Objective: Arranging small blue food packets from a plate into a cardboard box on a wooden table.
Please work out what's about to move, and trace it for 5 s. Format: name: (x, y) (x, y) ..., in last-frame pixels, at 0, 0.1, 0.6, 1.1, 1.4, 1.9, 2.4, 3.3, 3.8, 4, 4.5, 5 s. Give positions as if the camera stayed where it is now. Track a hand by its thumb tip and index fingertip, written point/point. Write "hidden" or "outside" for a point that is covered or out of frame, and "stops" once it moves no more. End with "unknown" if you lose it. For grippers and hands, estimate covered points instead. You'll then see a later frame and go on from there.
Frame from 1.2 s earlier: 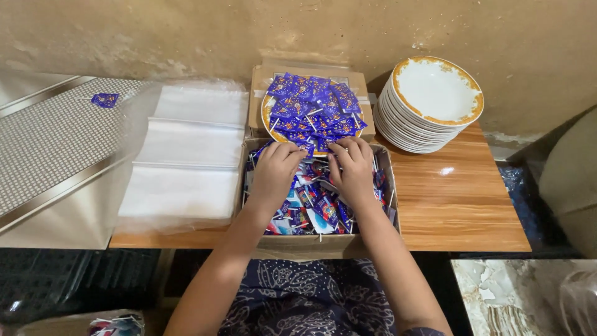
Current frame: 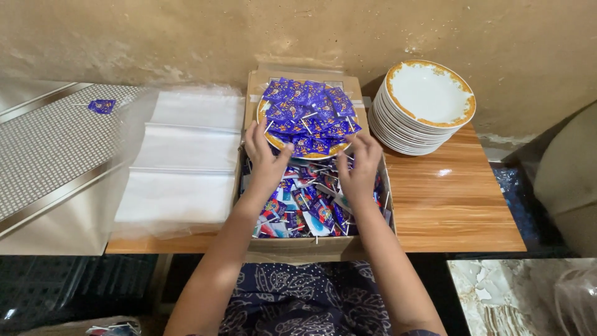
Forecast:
gold-rimmed plate of purple lollipop packets: (309, 119) (308, 119) (309, 120) (307, 121) (307, 122) (305, 123) (311, 120) (302, 119) (294, 121) (294, 122) (296, 119) (301, 104)
clear plastic bag: hidden hidden hidden (297, 71) (298, 73) (299, 72) (298, 72) (286, 162) (278, 166) (281, 168) (285, 166) (291, 176)
left hand: (293, 144)/(265, 117) (271, 137)/(247, 119) (267, 129)/(252, 109) (251, 129)/(250, 126) (267, 144)/(257, 120) (257, 135)/(250, 121) (267, 145)/(267, 134) (274, 178)/(275, 175) (263, 180)/(264, 177) (263, 180)/(263, 176) (260, 181)/(259, 178) (256, 211)/(256, 208)
right hand: (341, 150)/(346, 137) (356, 145)/(371, 133) (348, 135)/(354, 126) (347, 140)/(349, 138) (347, 143)/(348, 136) (343, 147)/(344, 133) (342, 149)/(350, 132) (323, 147)/(335, 140) (307, 152)/(327, 141) (326, 149)/(328, 140) (324, 145)/(334, 138) (317, 130)/(336, 122)

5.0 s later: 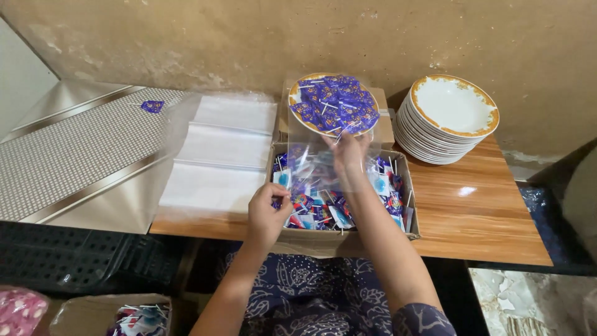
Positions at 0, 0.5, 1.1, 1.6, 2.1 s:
clear plastic bag: (322, 168) (327, 168) (330, 173) (332, 171) (331, 156)
left hand: (288, 199)/(288, 196) (283, 207)/(279, 184) (284, 152)/(288, 155) (282, 152)/(285, 157) (283, 148)/(281, 143)
right hand: (345, 132)/(362, 126) (320, 200)/(324, 168) (378, 153)/(377, 164) (387, 154)/(386, 164) (386, 144)/(386, 145)

